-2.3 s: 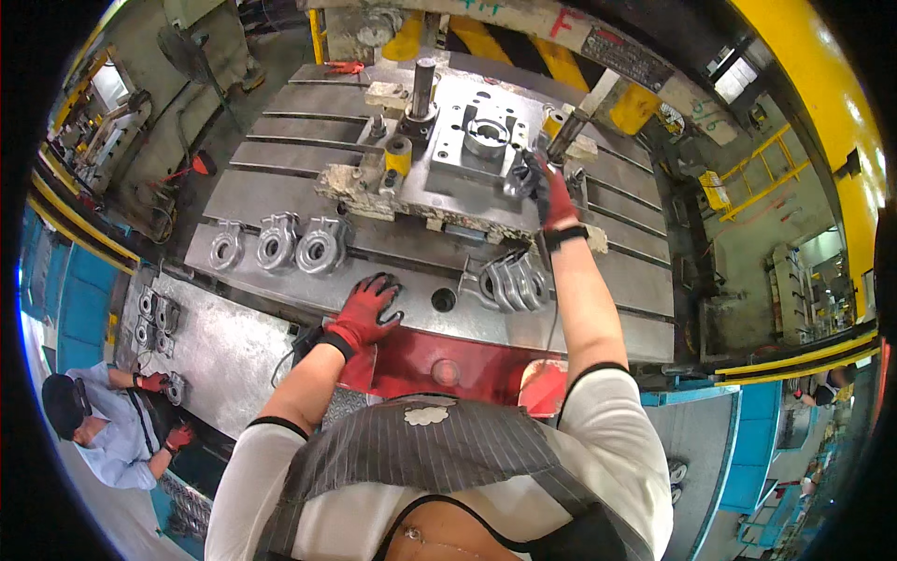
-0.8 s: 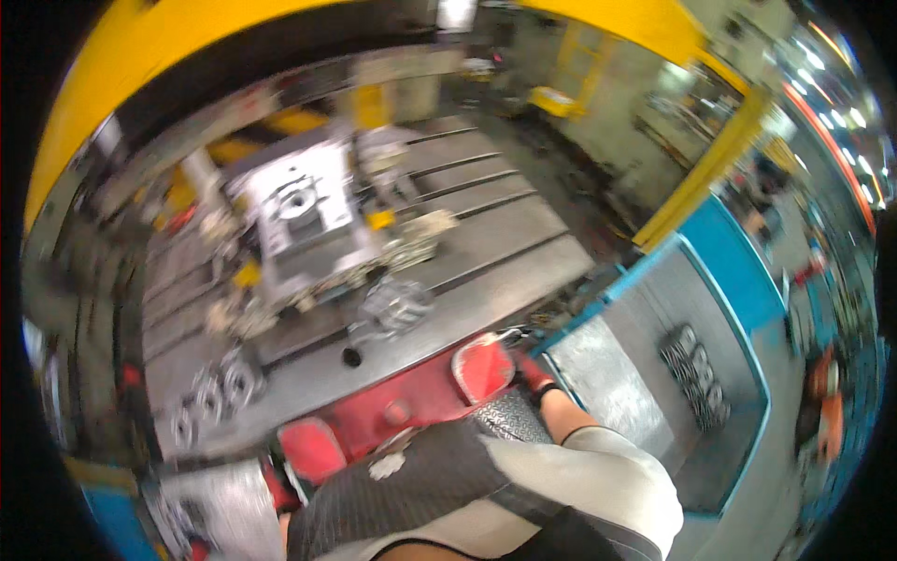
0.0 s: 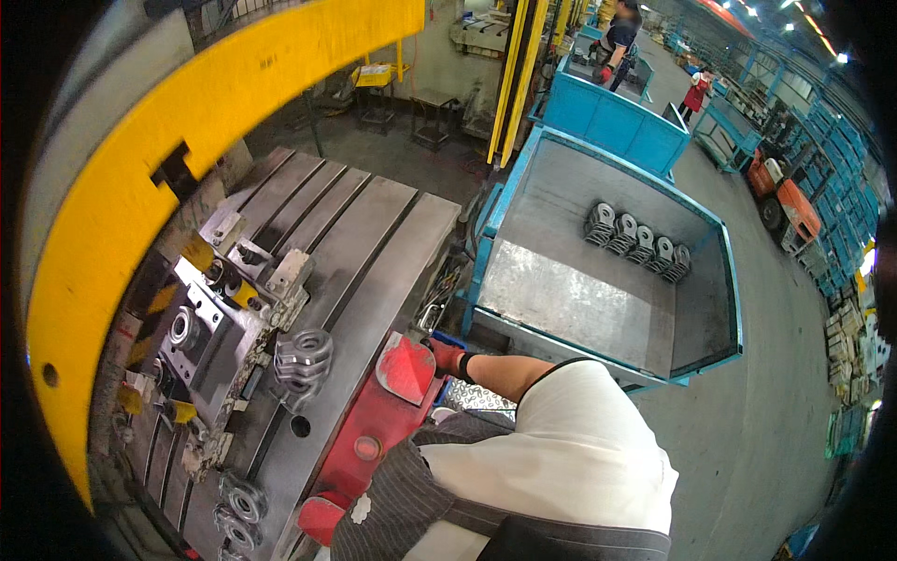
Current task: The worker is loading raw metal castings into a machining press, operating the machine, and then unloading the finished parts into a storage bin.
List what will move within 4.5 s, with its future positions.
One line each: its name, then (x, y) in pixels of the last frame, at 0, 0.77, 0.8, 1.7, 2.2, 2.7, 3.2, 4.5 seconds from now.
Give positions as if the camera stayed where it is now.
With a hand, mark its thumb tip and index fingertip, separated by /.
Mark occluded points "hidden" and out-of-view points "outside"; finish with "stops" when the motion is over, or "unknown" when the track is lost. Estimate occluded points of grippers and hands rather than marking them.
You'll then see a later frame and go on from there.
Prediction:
ring-shaped metal casting: (182, 328) (182, 328) (182, 328) (181, 318) (162, 419) (225, 552) (227, 557) outside
ring-shaped metal casting: (310, 346) (310, 346) (310, 346) (310, 346) (310, 346) (310, 346) (310, 346) (195, 308)
left hand: (339, 472)/(337, 469) (280, 530)/(275, 522) (261, 524)/(259, 515) (197, 308)/(162, 310) (142, 433)/(147, 396) (237, 537)/(217, 553) (244, 549)/(218, 555) (313, 463)/(293, 452)
right hand: (414, 360)/(415, 351) (407, 328)/(404, 314) (398, 332)/(396, 311) (380, 351)/(381, 322) (382, 348)/(381, 318) (385, 337)/(382, 314) (387, 340)/(385, 309) (202, 323)/(201, 294)

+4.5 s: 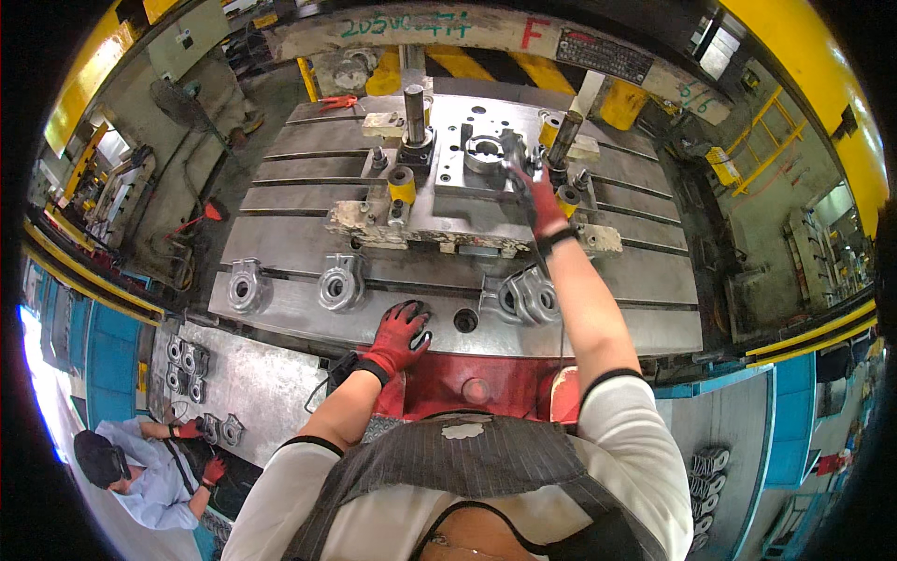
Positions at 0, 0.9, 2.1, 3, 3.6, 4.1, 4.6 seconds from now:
ring-shaped metal casting: (514, 157) (487, 149) (481, 149) (481, 149) (473, 144) (470, 135) (340, 181)
left hand: (426, 341)/(425, 317) (427, 342)/(423, 318) (355, 411)/(353, 387) (339, 371)/(338, 360) (477, 157)/(447, 133) (490, 149)/(469, 112) (346, 200)/(331, 172)
right hand: (512, 175)/(529, 156) (474, 163)/(505, 132) (586, 388)/(579, 381) (605, 384)/(601, 375) (567, 356)/(595, 343) stops

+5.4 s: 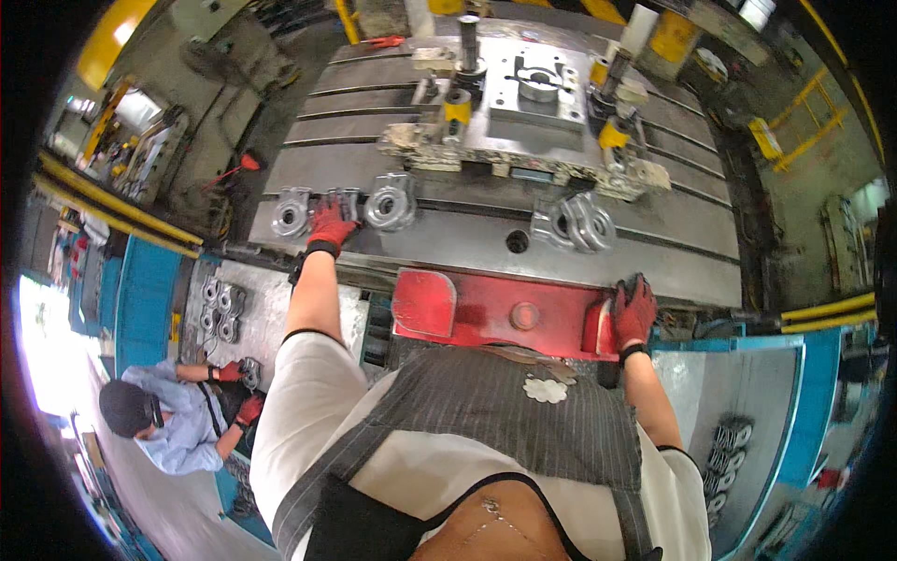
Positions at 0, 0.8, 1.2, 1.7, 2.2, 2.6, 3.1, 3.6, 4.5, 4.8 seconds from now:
ring-shaped metal casting: (594, 226) (585, 215) (560, 74) (535, 81) stops
left hand: (356, 225)/(334, 191) (477, 256)/(466, 205) (482, 261)/(465, 209) (475, 266)/(466, 215) (477, 255)/(466, 207) (376, 281)/(380, 270) (392, 356)/(393, 316) (400, 328)/(406, 315) (549, 104)/(517, 70) (558, 99)/(527, 59)
right hand: (619, 289)/(642, 276) (578, 234)/(605, 195) (550, 77)/(577, 73) (526, 97)/(549, 74) (546, 169)/(562, 135) (642, 329)/(641, 322) (623, 333)/(619, 322) (619, 333)/(617, 321) (613, 295)/(637, 280) (612, 296)/(635, 282)

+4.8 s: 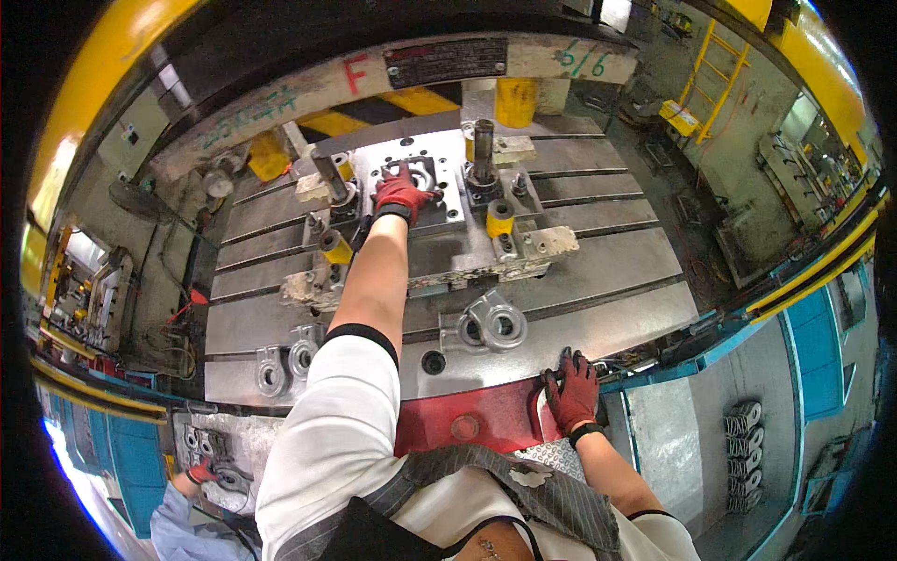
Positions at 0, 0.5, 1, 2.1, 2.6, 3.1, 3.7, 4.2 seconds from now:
ring-shaped metal casting: (411, 181) (378, 208) (252, 321) (259, 363) stops
ring-shaped metal casting: (502, 324) (502, 324) (502, 324) (498, 309) (428, 197) (410, 178) stops
left hand: (437, 196)/(399, 161) (353, 184)/(393, 178) (265, 332)/(241, 301) (404, 392)/(393, 357) (402, 391)/(394, 362) (401, 391)/(391, 363) (399, 387)/(390, 362) (338, 431)/(346, 422)
right hand: (549, 378)/(570, 354) (551, 379)/(570, 354) (562, 366)/(576, 345) (497, 333)/(517, 283) (446, 213)/(445, 194) (397, 193)/(430, 160) (418, 238)/(437, 200) (580, 412)/(584, 394)

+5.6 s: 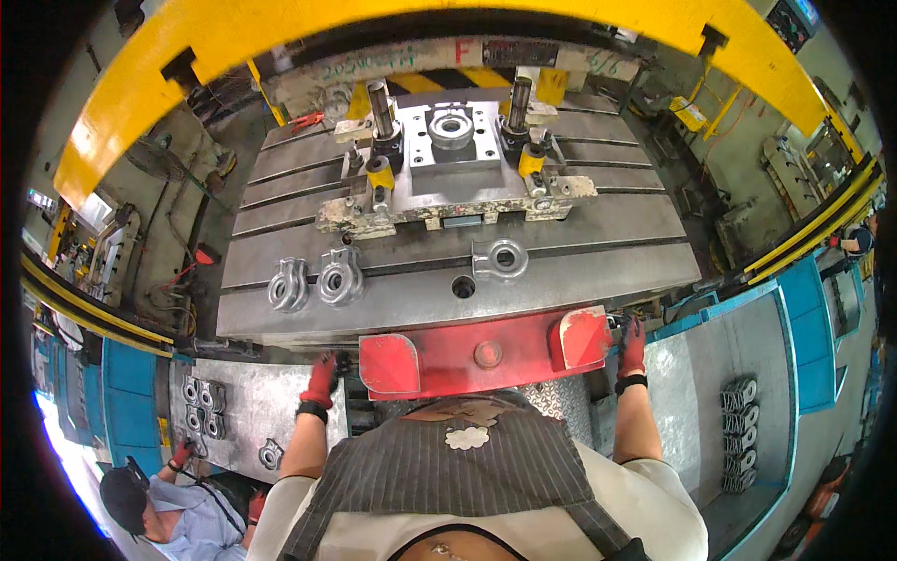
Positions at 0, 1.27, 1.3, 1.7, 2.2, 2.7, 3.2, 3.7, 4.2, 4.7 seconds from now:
ring-shaped metal casting: (450, 126) (423, 147) (412, 155) (273, 229) (256, 302) (250, 311) stops
ring-shaped metal casting: (505, 258) (505, 258) (505, 258) (505, 258) (505, 258) (497, 259) (490, 235) (450, 128) (447, 128) (442, 129)
left hand: (331, 353)/(338, 353) (402, 124)/(435, 118) (385, 134)/(424, 126) (278, 244)/(284, 224) (271, 313)/(246, 292) (376, 316)/(365, 287) (421, 333)/(411, 303) (423, 335)/(413, 303) (422, 332)/(412, 303) (409, 322)/(391, 298)
right hand: (626, 322)/(627, 312) (579, 305)/(596, 295) (579, 304)/(596, 295) (585, 299)/(602, 290) (589, 298)/(607, 287) (505, 282)/(497, 233) (486, 248)/(492, 210) (448, 124)/(477, 111) (452, 153)/(462, 115) (574, 247)/(573, 229)

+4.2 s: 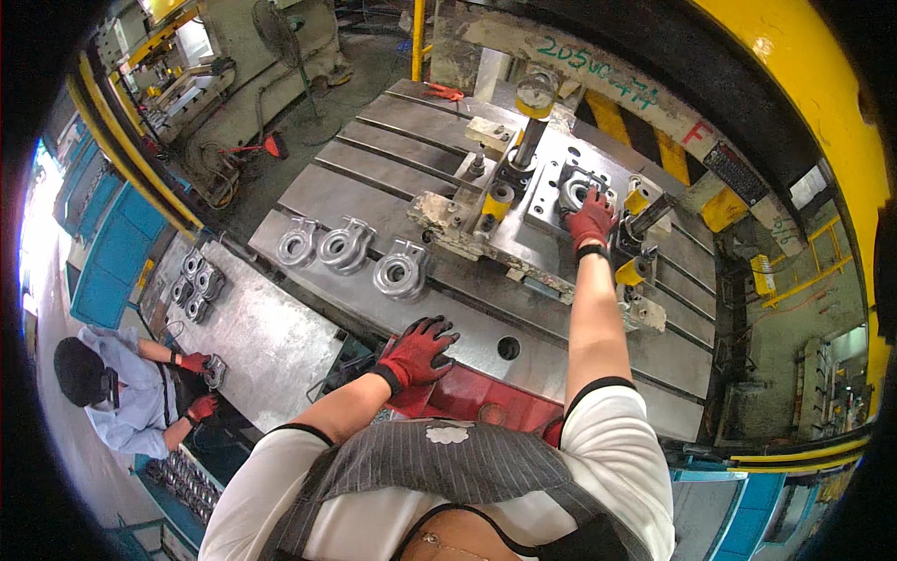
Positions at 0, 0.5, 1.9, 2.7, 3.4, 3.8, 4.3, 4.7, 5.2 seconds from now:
ring-shaped metal casting: (580, 195) (581, 200) hidden (581, 194) (571, 218) (497, 268) (341, 245) (298, 233) (312, 236)
left hand: (450, 365)/(456, 334) (443, 348)/(440, 319) (395, 364)/(392, 353) (587, 203)/(559, 163) (569, 183)/(591, 194) (477, 237)/(517, 226) (359, 265)/(334, 223) (312, 252)/(295, 212) (329, 236)/(307, 217)
right hand: (566, 216)/(595, 187) (616, 362)/(625, 345) (580, 425)/(580, 419) (587, 425)/(609, 411) (584, 424)/(607, 411) (588, 419)/(607, 406) (588, 422)/(607, 407) (587, 424)/(603, 408) (573, 417)/(594, 404)

